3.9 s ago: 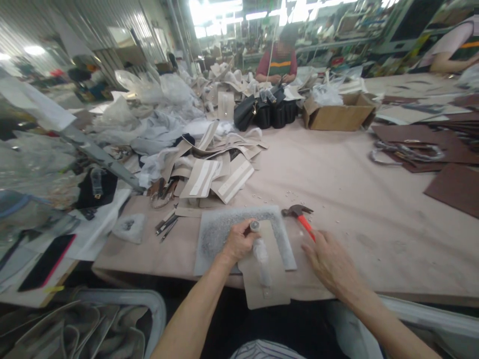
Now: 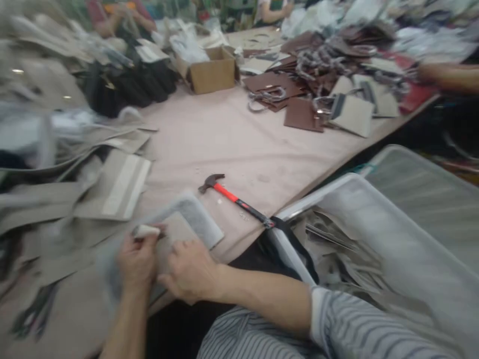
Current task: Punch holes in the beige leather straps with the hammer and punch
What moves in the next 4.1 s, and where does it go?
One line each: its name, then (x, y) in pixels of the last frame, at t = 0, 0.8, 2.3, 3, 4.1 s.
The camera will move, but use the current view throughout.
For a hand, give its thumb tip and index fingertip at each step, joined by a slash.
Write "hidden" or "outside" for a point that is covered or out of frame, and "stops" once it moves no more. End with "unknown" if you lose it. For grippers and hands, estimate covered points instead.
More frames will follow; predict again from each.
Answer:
claw hammer with red and black handle: (235, 199) (235, 199) (168, 141) (226, 196) (226, 196)
beige leather piece with wrapped handle: (172, 244) (181, 247) (186, 258) stops
right hand: (158, 283)/(174, 266) (168, 265)/(177, 261) (159, 190)/(181, 197) (216, 214)/(204, 207) (182, 249)/(182, 234)

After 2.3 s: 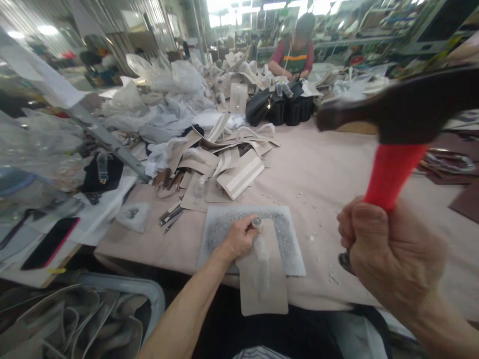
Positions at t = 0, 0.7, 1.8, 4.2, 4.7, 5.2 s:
claw hammer with red and black handle: (383, 189) (338, 247) stops
metal hole punch: (255, 223) (255, 226) (258, 220) hidden hidden (230, 223)
beige leather piece with wrapped handle: (262, 267) (262, 267) (268, 269) hidden outside hidden
left hand: (258, 232)/(260, 231) (258, 233)/(260, 228) (267, 224)/(264, 220) unknown
right hand: (334, 217)/(332, 230) (309, 253)/(300, 237) (269, 259)/(269, 245) unknown

